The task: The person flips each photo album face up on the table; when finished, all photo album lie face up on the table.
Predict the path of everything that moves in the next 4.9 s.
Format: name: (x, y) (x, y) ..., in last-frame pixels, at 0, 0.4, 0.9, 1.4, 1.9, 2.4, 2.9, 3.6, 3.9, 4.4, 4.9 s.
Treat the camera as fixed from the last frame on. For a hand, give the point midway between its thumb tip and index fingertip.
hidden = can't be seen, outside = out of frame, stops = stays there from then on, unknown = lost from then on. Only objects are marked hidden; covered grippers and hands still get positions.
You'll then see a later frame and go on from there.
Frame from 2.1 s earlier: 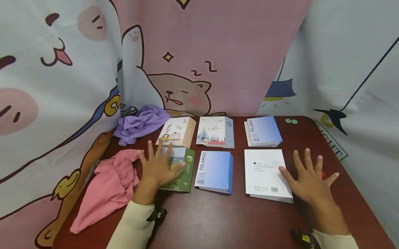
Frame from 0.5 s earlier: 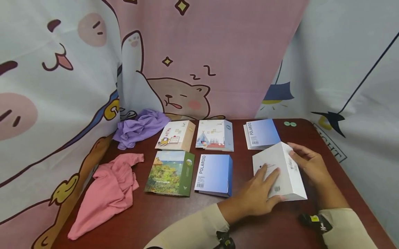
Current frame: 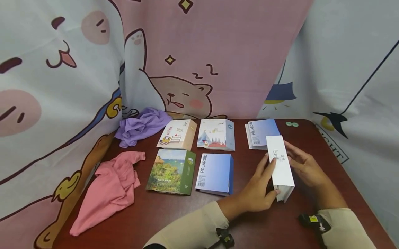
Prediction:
white photo album with black lettering: (281, 168) (276, 174) stops
left hand: (283, 174) (282, 179) (272, 184) (260, 181) (235, 183) (236, 183) (237, 176) (219, 167) (216, 174) (212, 173) (191, 177)
right hand: (290, 150) (280, 159) (276, 162) (264, 156) (237, 161) (236, 164) (237, 159) (229, 160) (227, 169) (227, 170) (201, 159)

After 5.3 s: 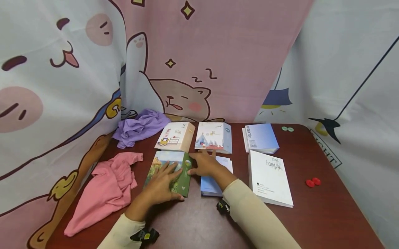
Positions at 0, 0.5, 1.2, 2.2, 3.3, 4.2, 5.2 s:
green landscape photo album: (168, 174) (177, 169) (163, 169) (164, 175) stops
cream illustrated photo album with peach spine: (175, 137) (175, 137) (175, 137) (176, 137) (177, 138) (180, 129) (175, 135)
left hand: (188, 184) (183, 173) (159, 167) (173, 149) (185, 144) (180, 128) (171, 135)
right hand: (192, 163) (192, 153) (176, 171) (188, 151) (192, 143) (188, 132) (186, 143)

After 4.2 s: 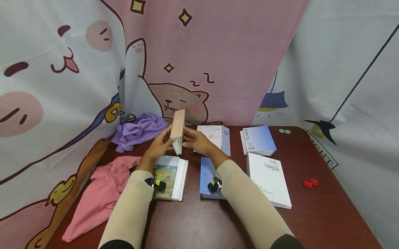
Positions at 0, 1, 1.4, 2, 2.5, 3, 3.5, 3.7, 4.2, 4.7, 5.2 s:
cream illustrated photo album with peach spine: (178, 131) (174, 138) stops
pale blue photo album with tent illustration: (213, 140) (213, 140) (213, 140) (212, 141) (213, 141) (215, 137) (219, 129) (217, 130) (214, 137) (212, 139) (210, 139)
left hand: (179, 131) (169, 138) (171, 139) (205, 138) (213, 143) (220, 141) (225, 128) (221, 125) (210, 133) (208, 139) (216, 135)
right hand: (186, 134) (185, 146) (188, 142) (224, 133) (227, 139) (230, 133) (228, 123) (222, 129) (223, 139) (222, 142) (234, 134)

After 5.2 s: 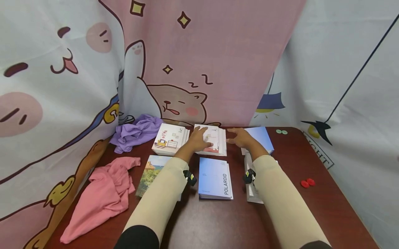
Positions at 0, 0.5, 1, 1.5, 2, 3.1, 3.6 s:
blue Polaroid photo album: (257, 141) (257, 141) (256, 141) (256, 141) (256, 139) (251, 136) (249, 139)
left hand: (215, 136) (234, 137) (251, 143) (260, 147) (260, 144) (253, 134) (249, 140)
right hand: (232, 135) (250, 131) (265, 135) (269, 139) (269, 135) (261, 140) (262, 145)

